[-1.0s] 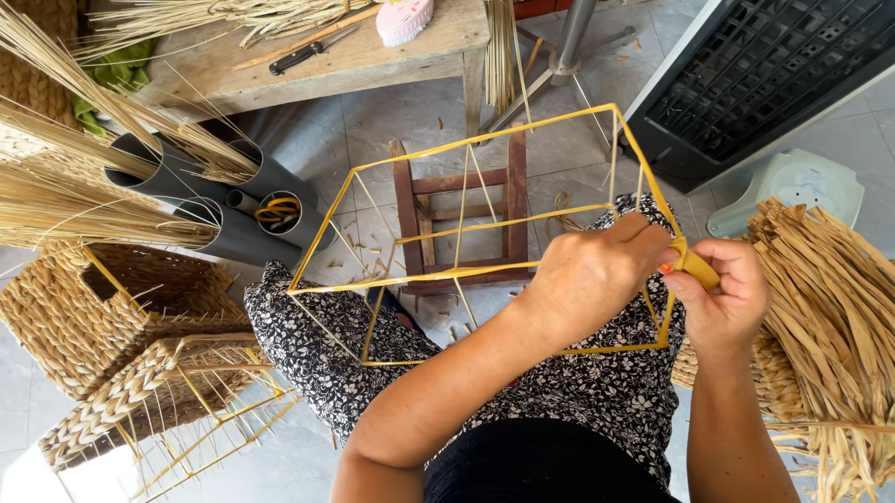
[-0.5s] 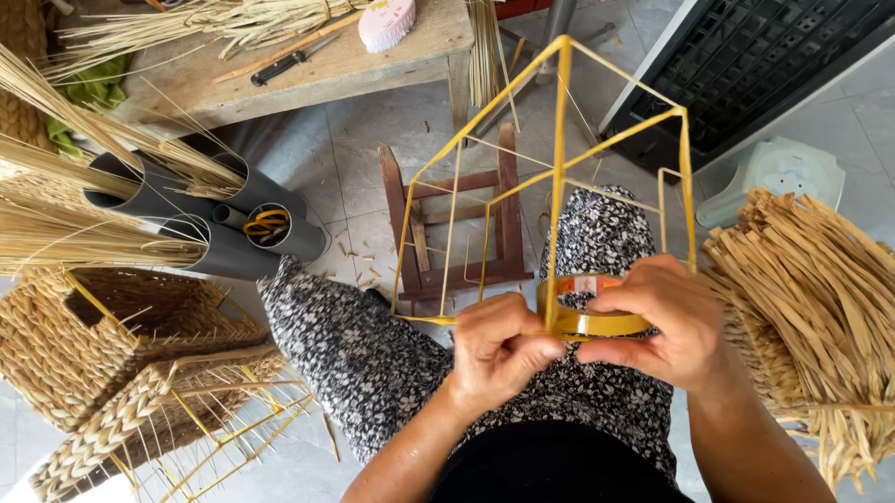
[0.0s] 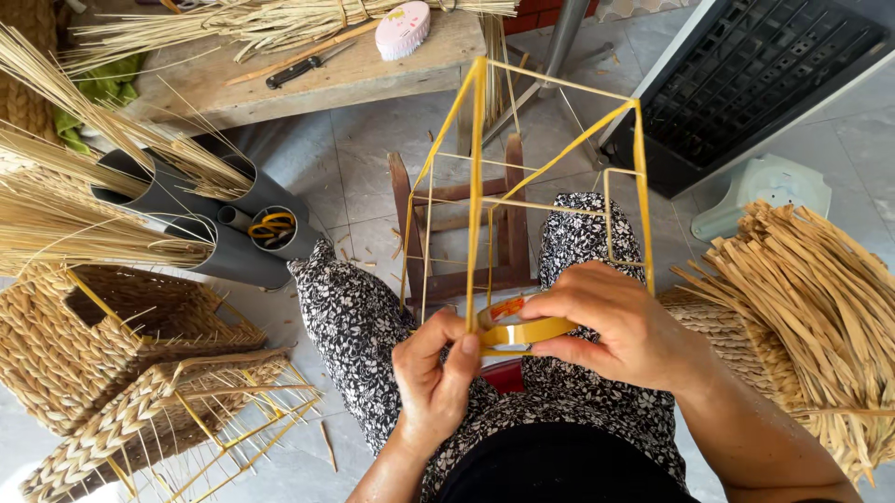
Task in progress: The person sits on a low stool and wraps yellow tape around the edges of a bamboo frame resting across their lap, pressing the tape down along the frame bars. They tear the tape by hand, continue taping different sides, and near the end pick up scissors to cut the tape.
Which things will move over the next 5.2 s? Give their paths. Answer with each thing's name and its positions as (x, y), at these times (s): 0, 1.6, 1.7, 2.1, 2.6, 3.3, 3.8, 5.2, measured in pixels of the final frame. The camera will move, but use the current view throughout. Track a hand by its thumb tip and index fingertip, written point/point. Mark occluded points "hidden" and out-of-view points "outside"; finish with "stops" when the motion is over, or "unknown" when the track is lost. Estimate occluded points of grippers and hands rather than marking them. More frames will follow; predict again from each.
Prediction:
yellow-taped rectangular frame: (524, 203) hidden hidden (467, 234) (487, 207) (494, 194) (492, 189) (492, 200)
roll of yellow tape: (526, 323) hidden hidden (445, 329) (477, 309) (455, 342) (466, 340) (456, 231)
large metal scissors: hidden outside outside outside (708, 223) (695, 335) (679, 361) (560, 341)
right hand: (534, 356)/(525, 311) outside outside (561, 56)/outside (702, 290)/(689, 235) (714, 391)/(657, 320) (703, 402)/(647, 335) (601, 406)/(585, 326)

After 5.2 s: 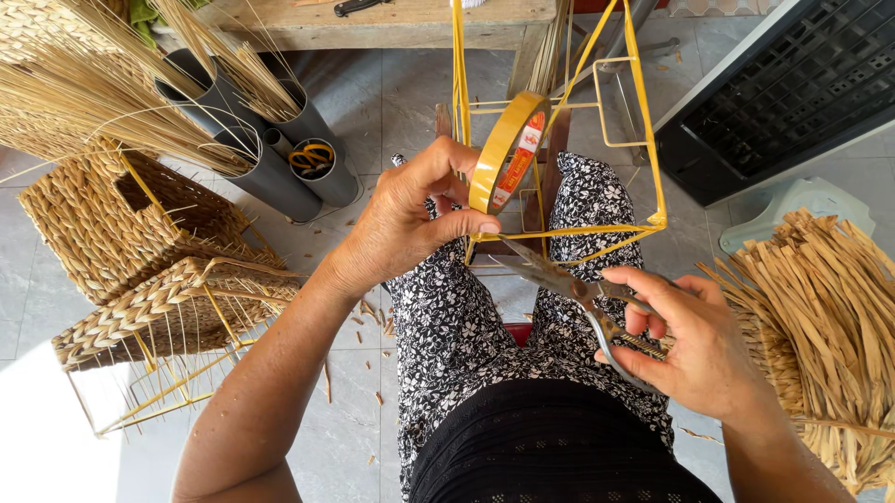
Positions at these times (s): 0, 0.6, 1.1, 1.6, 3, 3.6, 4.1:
yellow-taped rectangular frame: (554, 119) (554, 119) (554, 119) (554, 119) (554, 119) (516, 139) (602, 200)
roll of yellow tape: (509, 154) (553, 198) (541, 142) (240, 130) (268, 235) (253, 251) (272, 248)
large metal scissors: (580, 292) (552, 267) (556, 268) (487, 268) (718, 120) (720, 90) (588, 89)
left hand: (498, 228)/(484, 178) (503, 244)/(510, 204) (490, 208)/(484, 163) (291, 204)/(238, 192) (303, 286)/(265, 273) (290, 301)/(250, 289) (304, 300)/(268, 288)
right hand: (607, 359)/(608, 279) (578, 327)/(570, 249) (591, 321)/(585, 253) (530, 289)/(527, 241) (683, 166)/(740, 130) (677, 131)/(707, 80) (642, 96)/(610, 62)

